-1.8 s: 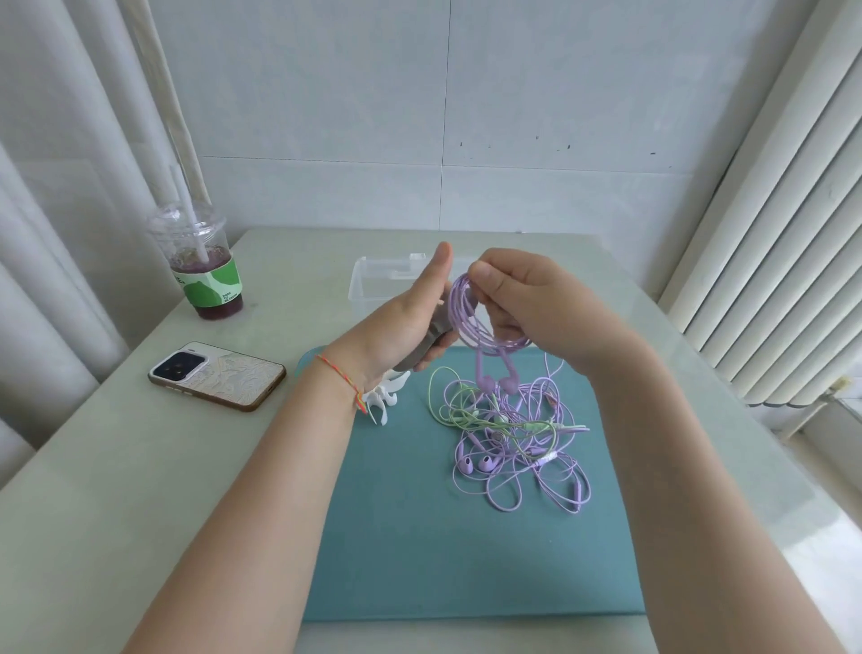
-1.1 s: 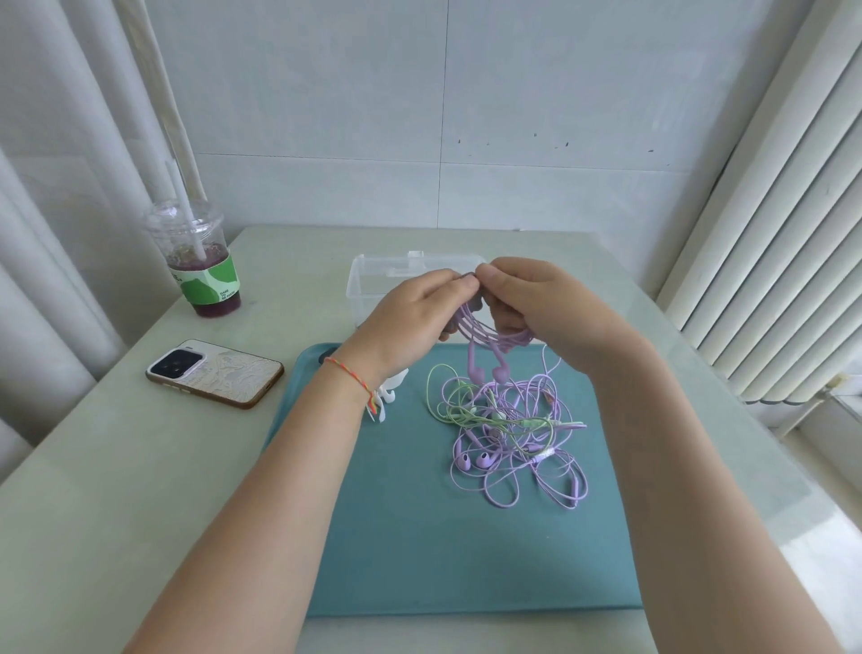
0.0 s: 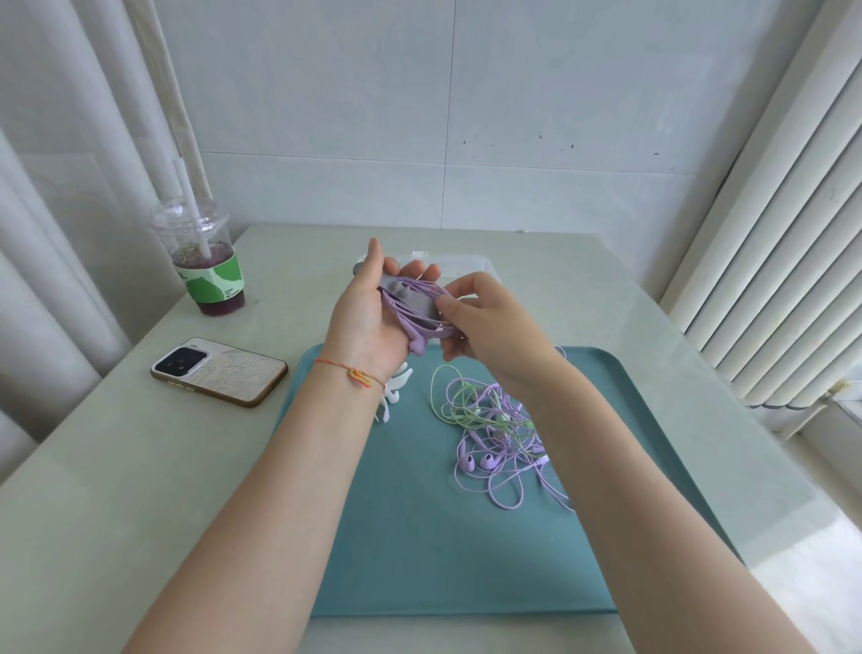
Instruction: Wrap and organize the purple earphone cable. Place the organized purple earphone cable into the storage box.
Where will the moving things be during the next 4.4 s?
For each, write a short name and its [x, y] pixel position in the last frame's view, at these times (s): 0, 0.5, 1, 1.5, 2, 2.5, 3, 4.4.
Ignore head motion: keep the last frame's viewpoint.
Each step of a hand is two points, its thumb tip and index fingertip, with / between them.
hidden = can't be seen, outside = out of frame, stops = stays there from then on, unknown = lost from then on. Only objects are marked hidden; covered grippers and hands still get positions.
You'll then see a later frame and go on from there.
purple earphone cable: [418, 313] [406, 311] [397, 308] [436, 291] [414, 293] [440, 330] [455, 281] [392, 303]
grey cable organizer clip: [408, 294] [401, 291] [395, 274] [438, 246] [425, 251] [431, 295] [441, 257] [393, 300]
left hand: [378, 242]/[395, 271] [352, 247]/[376, 271] [347, 238]/[390, 255] [415, 244]/[433, 266] [403, 245]/[425, 261] [449, 274]/[445, 300] [375, 264]/[384, 277] [349, 268]/[363, 261]
right hand: [441, 298]/[444, 304] [438, 307]/[428, 309] [432, 295]/[419, 290] [468, 276]/[456, 270] [442, 302]/[444, 303] [459, 310]/[455, 320] [468, 270]/[469, 270] [404, 294]/[422, 304]

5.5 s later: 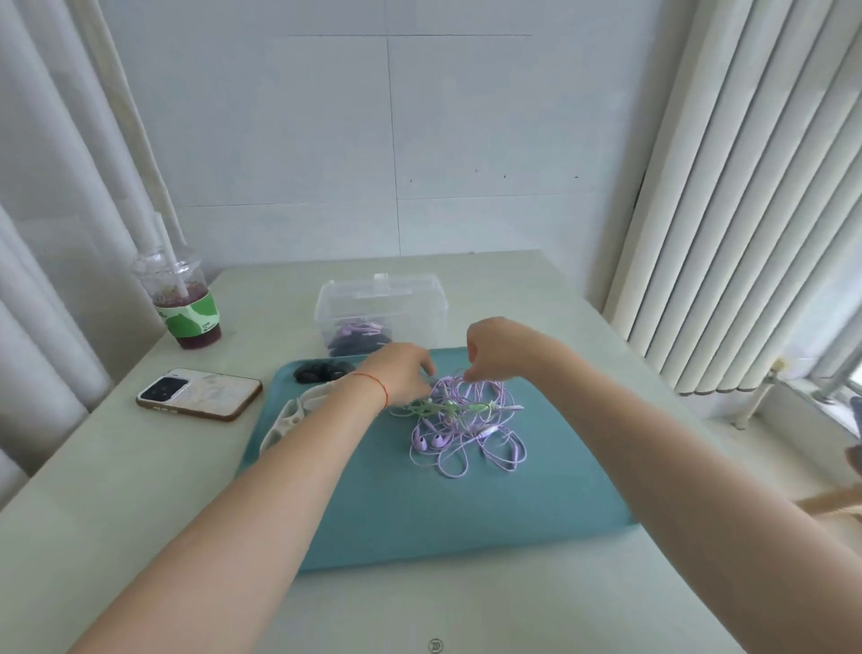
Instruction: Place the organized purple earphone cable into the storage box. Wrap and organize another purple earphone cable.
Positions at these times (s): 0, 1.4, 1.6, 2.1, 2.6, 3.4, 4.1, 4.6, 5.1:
purple earphone cable: [467, 418] [488, 340] [490, 326] [498, 327] [498, 327] [499, 315] [475, 343] [465, 316] [461, 306]
green earphone cable: [442, 406] [438, 397] [431, 392] [424, 389] [420, 397] [416, 391] [462, 416] stops
left hand: [429, 383]/[435, 373] [492, 334]/[495, 331] [469, 316]/[482, 332] [422, 322]/[442, 333] [415, 323]/[431, 315] [462, 309]/[458, 310] [467, 339]/[473, 330] [444, 329]/[447, 308] [457, 290]/[463, 279]
right hand: [465, 374]/[480, 363] [488, 280]/[482, 286] [507, 266]/[495, 274] [551, 247]/[539, 259] [532, 237]/[522, 243] [517, 219]/[514, 236] [480, 287]/[479, 293] [493, 243]/[485, 248] [475, 271]/[470, 278]

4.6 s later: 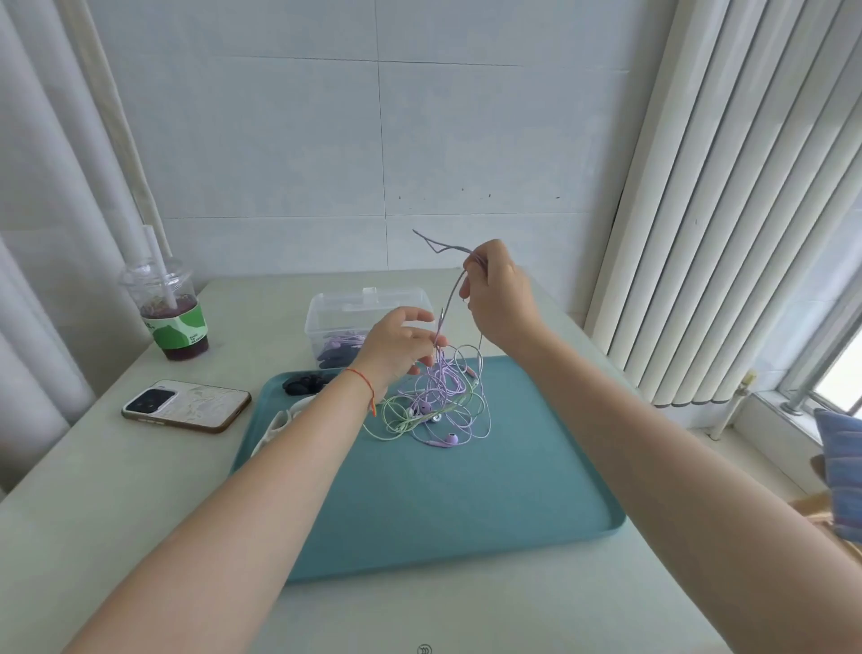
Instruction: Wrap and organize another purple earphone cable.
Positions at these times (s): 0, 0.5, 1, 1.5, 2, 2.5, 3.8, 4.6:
purple earphone cable: [450, 330] [446, 321] [452, 320] [478, 286] [461, 305] [410, 319] [459, 305] [448, 334]
left hand: [430, 343]/[433, 323] [442, 305]/[448, 295] [452, 324]/[438, 311] [413, 346]/[435, 343] [473, 339]/[468, 330] [422, 301]/[438, 311] [475, 310]/[476, 331] [450, 342]/[459, 362]
right hand: [476, 262]/[469, 266] [460, 288]/[454, 294] [453, 304]/[459, 307] [481, 257]/[483, 259] [454, 286]/[461, 292] [466, 336]/[456, 344] [478, 269]/[455, 269] [472, 303]/[455, 309]

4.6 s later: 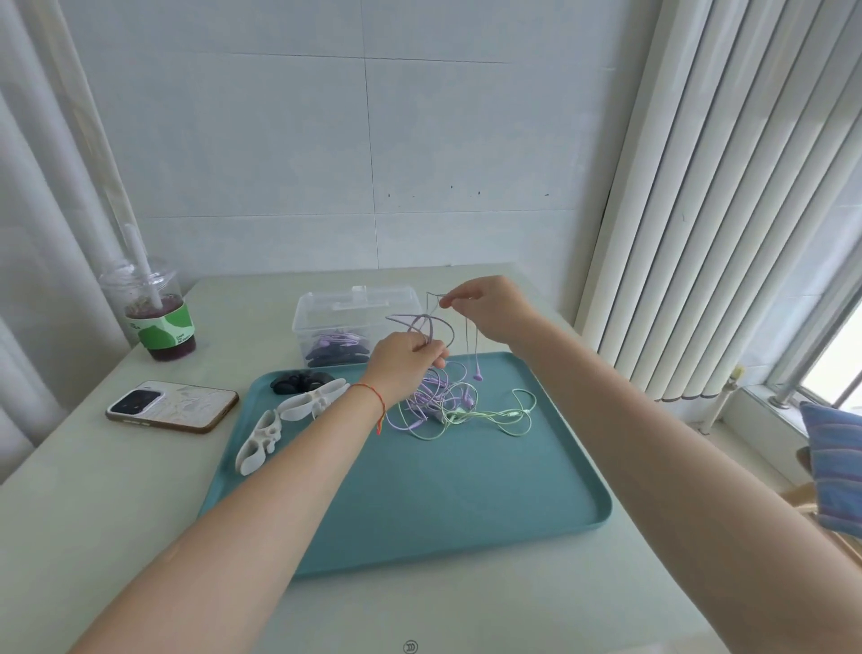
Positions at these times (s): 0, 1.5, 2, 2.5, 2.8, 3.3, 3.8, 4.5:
purple earphone cable: [435, 330] [427, 326] [455, 295] [409, 328] [415, 306] [431, 309] [428, 279] [413, 323]
left hand: [437, 338]/[447, 358] [395, 340]/[377, 350] [407, 307]/[412, 326] [424, 306]/[417, 325] [388, 287]/[383, 315] [375, 323]/[377, 319] [397, 285]/[391, 305] [420, 310]/[415, 321]
right hand: [458, 299]/[442, 305] [469, 293]/[449, 300] [509, 280]/[500, 288] [438, 311]/[413, 311] [454, 305]/[439, 313] [468, 278]/[460, 283] [468, 270]/[458, 274] [430, 308]/[414, 309]

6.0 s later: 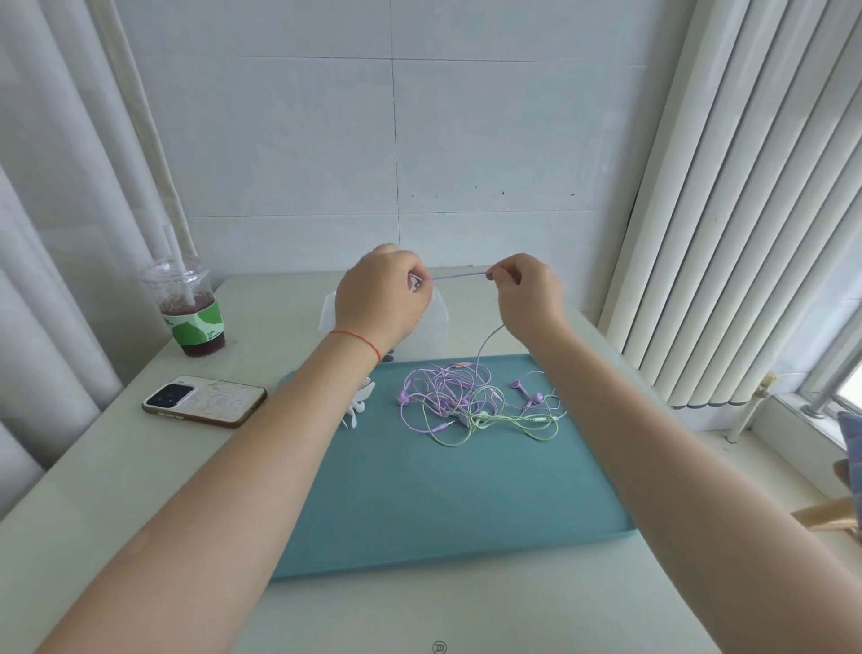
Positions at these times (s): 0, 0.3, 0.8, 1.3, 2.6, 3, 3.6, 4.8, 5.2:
purple earphone cable: [458, 276] [468, 294] [475, 316] [466, 297] [467, 298] [470, 331] [429, 338] [377, 338] [373, 342]
left hand: [418, 278]/[422, 282] [458, 289]/[469, 314] [476, 327]/[481, 314] [443, 319]/[442, 331] [417, 274]/[409, 295] [428, 314]/[425, 329] [401, 347]/[403, 358] [345, 383]/[343, 395] [353, 356]/[373, 351]
right hand: [505, 271]/[491, 275] [509, 272]/[495, 275] [491, 277]/[476, 282] [502, 278]/[488, 281] [531, 314]/[517, 313] [524, 314]/[507, 295] [467, 332]/[453, 336] [389, 328]/[387, 334] [387, 331]/[383, 337]

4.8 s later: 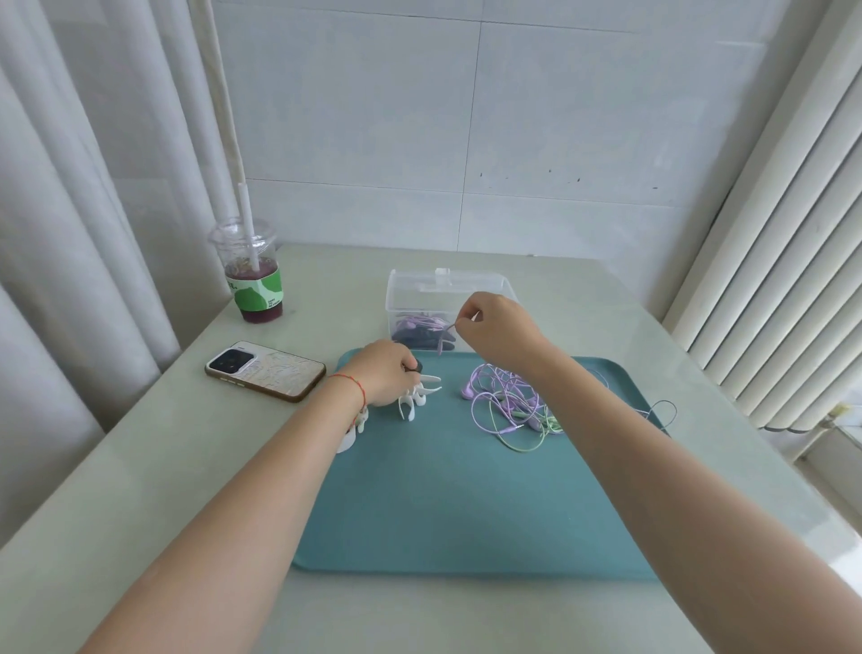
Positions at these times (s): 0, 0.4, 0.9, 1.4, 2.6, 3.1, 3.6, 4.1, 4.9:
purple earphone cable: [451, 326] [448, 330] [468, 306] [474, 287] [469, 292] [479, 281] [459, 285] [470, 296] [494, 319]
left hand: [411, 370]/[407, 382] [425, 342]/[445, 340] [459, 302]/[475, 301] [470, 278]/[472, 262] [454, 259]/[472, 255] [474, 273]/[486, 264] [447, 268]/[455, 255] [467, 283]/[480, 273] [490, 319]/[508, 319]
right hand: [467, 318]/[462, 323] [464, 321]/[459, 326] [485, 305]/[468, 312] [498, 298]/[493, 287] [478, 303]/[485, 299] [485, 291]/[491, 296] [478, 308]/[473, 309] [486, 304]/[487, 312] [503, 298]/[497, 302]

